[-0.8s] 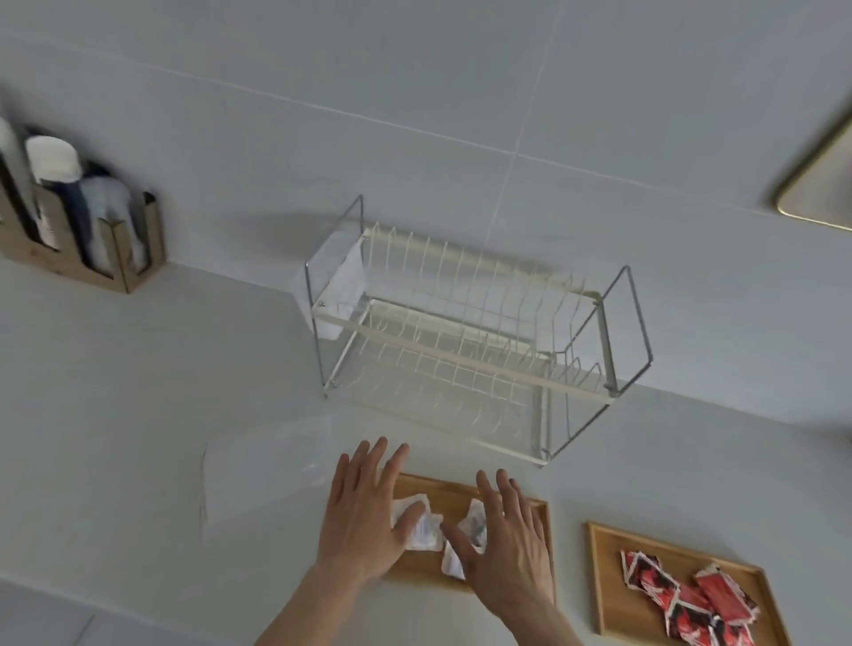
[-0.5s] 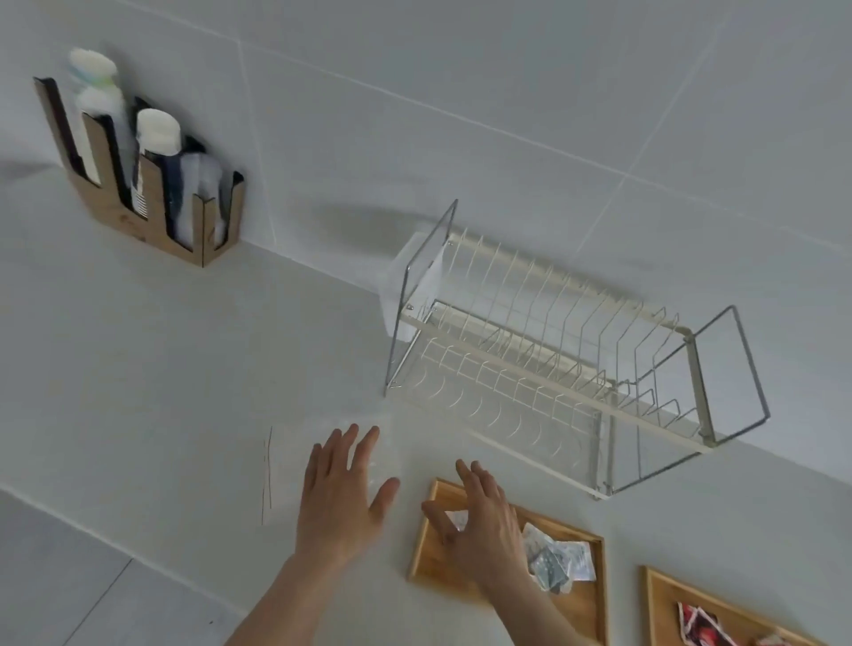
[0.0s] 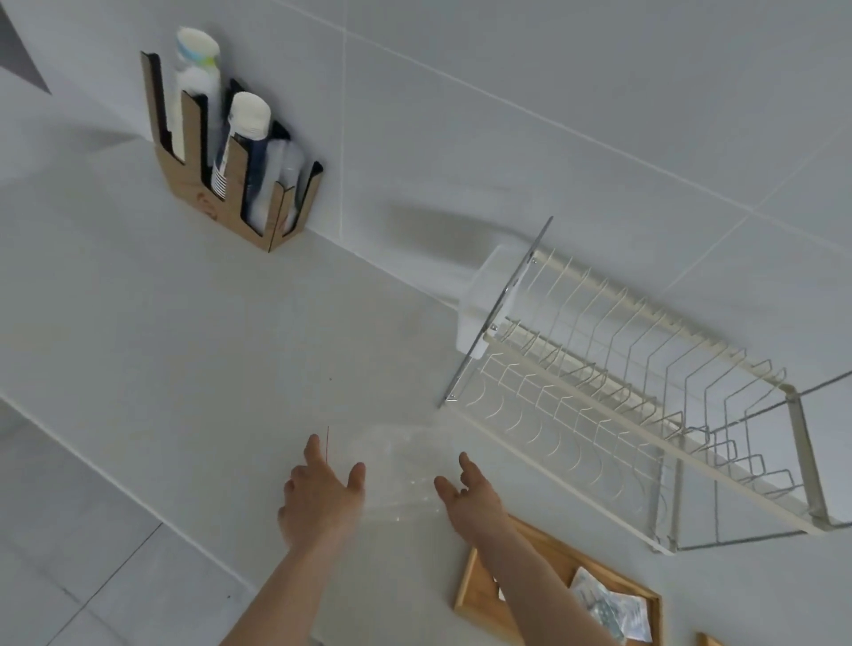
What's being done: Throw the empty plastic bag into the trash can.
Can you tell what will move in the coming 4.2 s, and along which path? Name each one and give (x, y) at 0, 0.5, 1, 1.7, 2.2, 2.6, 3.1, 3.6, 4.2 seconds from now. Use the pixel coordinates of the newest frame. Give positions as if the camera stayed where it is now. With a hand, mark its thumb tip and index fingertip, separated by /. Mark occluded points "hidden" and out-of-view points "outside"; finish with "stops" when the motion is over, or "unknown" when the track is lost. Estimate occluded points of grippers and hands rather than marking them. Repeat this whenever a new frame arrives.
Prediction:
clear plastic zip bag: (386, 472) (403, 486) (441, 488) (600, 552) outside outside outside outside outside
left hand: (357, 464)/(310, 440) (362, 482)/(344, 462) (402, 485)/(387, 460) (539, 532)/(530, 484) outside outside outside outside outside
right hand: (437, 477)/(463, 454) (462, 499)/(451, 478) (507, 499)/(501, 480) (665, 593)/(669, 573) outside outside outside outside outside

